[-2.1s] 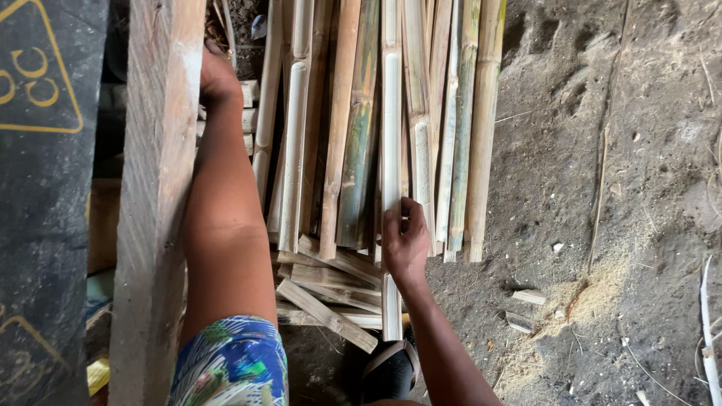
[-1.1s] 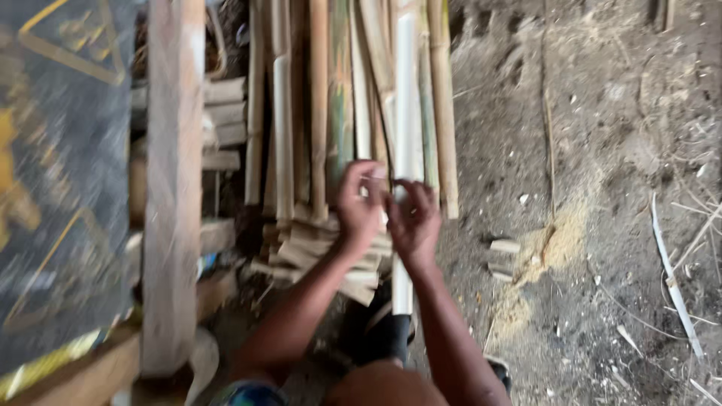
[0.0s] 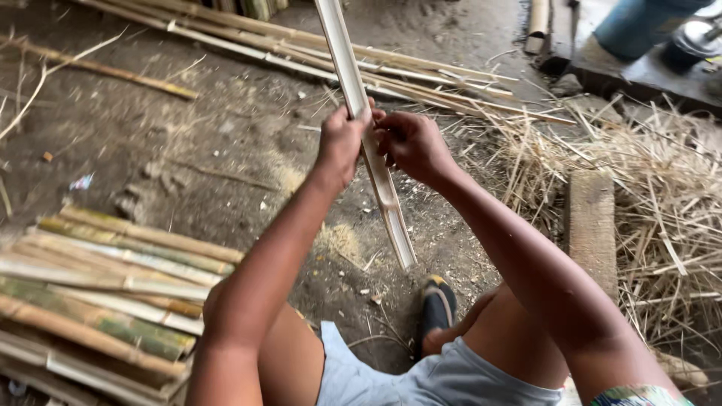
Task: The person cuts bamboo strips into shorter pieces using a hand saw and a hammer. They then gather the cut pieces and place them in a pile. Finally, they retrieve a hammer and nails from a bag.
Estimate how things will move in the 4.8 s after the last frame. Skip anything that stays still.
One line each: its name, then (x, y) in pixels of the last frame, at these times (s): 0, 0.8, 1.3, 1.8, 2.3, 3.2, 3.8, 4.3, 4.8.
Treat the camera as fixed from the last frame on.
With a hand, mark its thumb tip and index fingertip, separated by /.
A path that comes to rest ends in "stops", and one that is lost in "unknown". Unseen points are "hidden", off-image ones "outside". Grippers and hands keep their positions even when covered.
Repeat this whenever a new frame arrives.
split bamboo strip: (355, 99) (392, 56) (424, 66) (408, 76) (417, 74) (411, 77) (409, 80) (279, 80) (285, 86)
left hand: (363, 111)/(369, 106) (395, 128)/(398, 125) (404, 145)/(401, 126) (399, 143)/(393, 140) (396, 143)/(393, 139) (400, 145)/(395, 143) (398, 147)/(393, 145) (322, 90)/(324, 107) (306, 82)/(327, 87)
right hand: (381, 135)/(375, 133) (402, 109)/(409, 105) (404, 115)/(408, 111) (399, 131)/(402, 121) (397, 132)/(406, 118) (399, 135)/(406, 119) (397, 137)/(404, 117) (406, 143)/(406, 144) (388, 176)/(389, 181)

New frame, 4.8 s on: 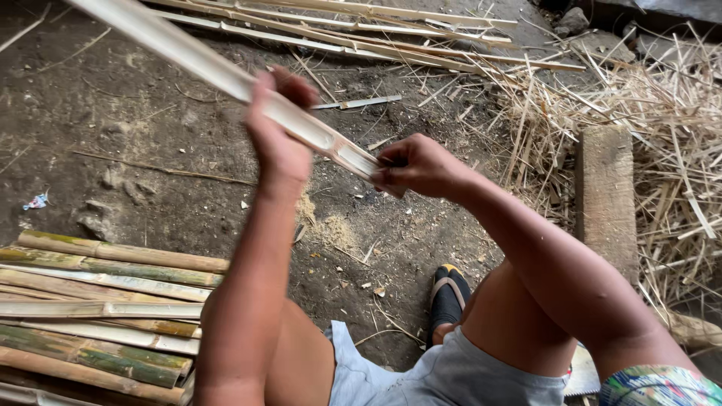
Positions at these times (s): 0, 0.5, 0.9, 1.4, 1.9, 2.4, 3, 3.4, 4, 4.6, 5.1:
split bamboo strip: (226, 79) (253, 53) (243, 60) (232, 62) (222, 66) (222, 68) (118, 139) (94, 138) (129, 137) (140, 150) (139, 151)
left hand: (251, 72)/(282, 76) (272, 80)/(311, 87) (266, 78)/(298, 86) (262, 78)/(291, 85) (251, 79)/(280, 84) (256, 82)/(278, 78) (318, 131)/(327, 119) (293, 118)/(295, 110) (294, 118)/(297, 106) (299, 117)/(303, 105) (299, 117)/(305, 107)
right hand: (375, 178)/(377, 181) (344, 179)/(342, 177) (336, 181)/(333, 181) (333, 176)/(332, 171) (330, 173)/(327, 174) (330, 186)/(327, 177) (366, 129)/(359, 124) (377, 126)/(369, 109) (360, 160)/(333, 116) (343, 178)/(338, 109) (342, 180)/(339, 111)

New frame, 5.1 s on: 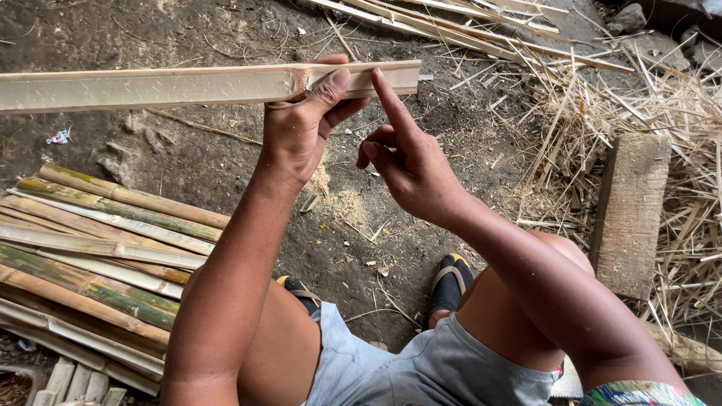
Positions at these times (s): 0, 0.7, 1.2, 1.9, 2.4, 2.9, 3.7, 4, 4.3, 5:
split bamboo strip: (175, 87) (202, 105) (302, 160) (313, 152) (310, 152) (312, 153) (314, 153) (312, 154) (310, 154) (319, 148)
small thin marking stick: hidden hidden (423, 162) (407, 168) (405, 168) (405, 172) (405, 168) (407, 172) (416, 177) (438, 189)
left hand: (339, 75)/(345, 65) (367, 108)/(369, 103) (391, 164)/(390, 166) (396, 182)/(394, 169) (395, 183)/(393, 172) stops
right hand: (372, 148)/(381, 74) (448, 87)/(442, 76) (426, 168)/(423, 165) (409, 175)/(409, 173) (406, 174)/(407, 173) (407, 178)/(408, 180) (408, 176)/(407, 176) (410, 178)/(409, 179) (408, 181)/(408, 182) (434, 197)/(436, 191)

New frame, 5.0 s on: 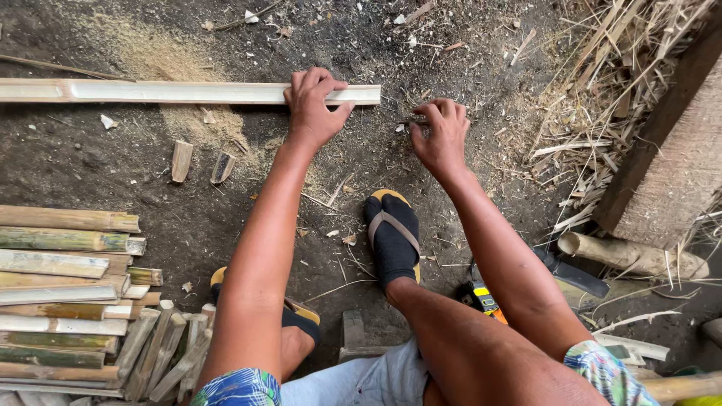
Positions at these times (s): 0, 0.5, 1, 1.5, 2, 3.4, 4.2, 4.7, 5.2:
split bamboo strip: (186, 92) (166, 98) (216, 101) outside (10, 186) (20, 176) stops
small thin marking stick: (420, 117) (427, 124) (415, 134) (154, 215) hidden hidden hidden hidden hidden
left hand: (347, 106)/(343, 94) (299, 120)/(291, 123) (275, 133)/(276, 125) (30, 216)/(41, 204) (113, 244)/(115, 228) (61, 342)/(39, 333) outside outside outside
right hand: (414, 124)/(417, 113) (365, 132)/(359, 118) (417, 132)/(421, 131) (178, 211)/(185, 200) (22, 351)/(24, 339) (14, 394)/(15, 381) outside outside outside

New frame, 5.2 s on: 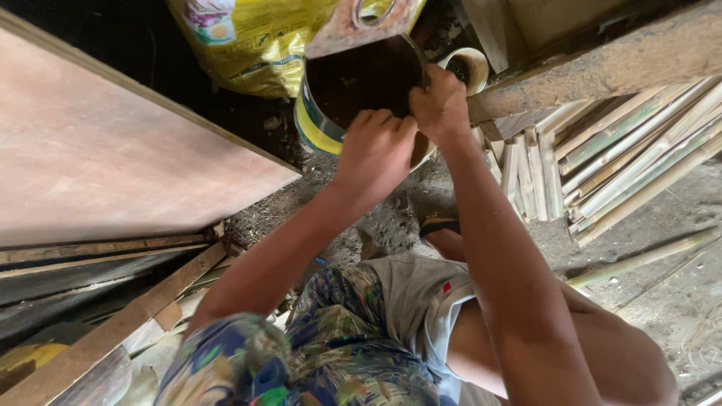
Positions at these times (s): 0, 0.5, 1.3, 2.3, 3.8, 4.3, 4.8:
open paint can with bent lid: (359, 92) (354, 63) (319, 112) (339, 143) stops
yellow woven sack: (271, 39) (271, 39) outside (346, 0) outside outside outside
claw hammer with yellow and black handle: hidden hidden hidden hidden hidden outside (476, 36)
left hand: (399, 145)/(402, 139) (272, 99)/(269, 92) outside outside (352, 28)/(355, 27) (438, 140)/(438, 130) (290, 31)/(310, 32)
right hand: (420, 87)/(419, 76) (425, 43)/(424, 29) (372, 80)/(355, 56) outside (416, 22)/(409, 5) (421, 36)/(411, 1) (446, 53)/(451, 51)

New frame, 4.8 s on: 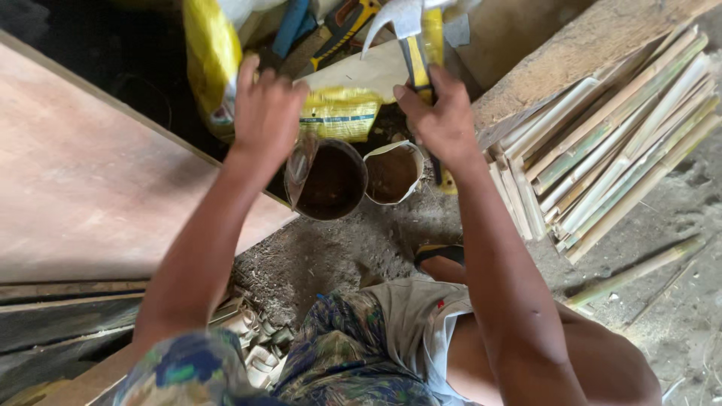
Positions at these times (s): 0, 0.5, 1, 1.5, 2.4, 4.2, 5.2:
yellow woven sack: (322, 68) (322, 51) (321, 41) (321, 41) (321, 41) (321, 41) hidden
claw hammer with yellow and black handle: (421, 81) (372, 111) (280, 96) (255, 103) (244, 84) outside outside
white plastic container of nails: hidden hidden hidden hidden (202, 175) (606, 281) (579, 316)
left hand: (282, 94)/(299, 94) (308, 22)/(305, 10) (277, 127)/(275, 129) (232, 130)/(231, 133) (228, 145)/(228, 150) (580, 309)/(585, 306) (557, 355)/(568, 362)
right hand: (400, 95)/(404, 94) (374, 132)/(379, 124) (299, 118)/(301, 114) (264, 121)/(268, 114) (253, 93)/(244, 75) outside outside

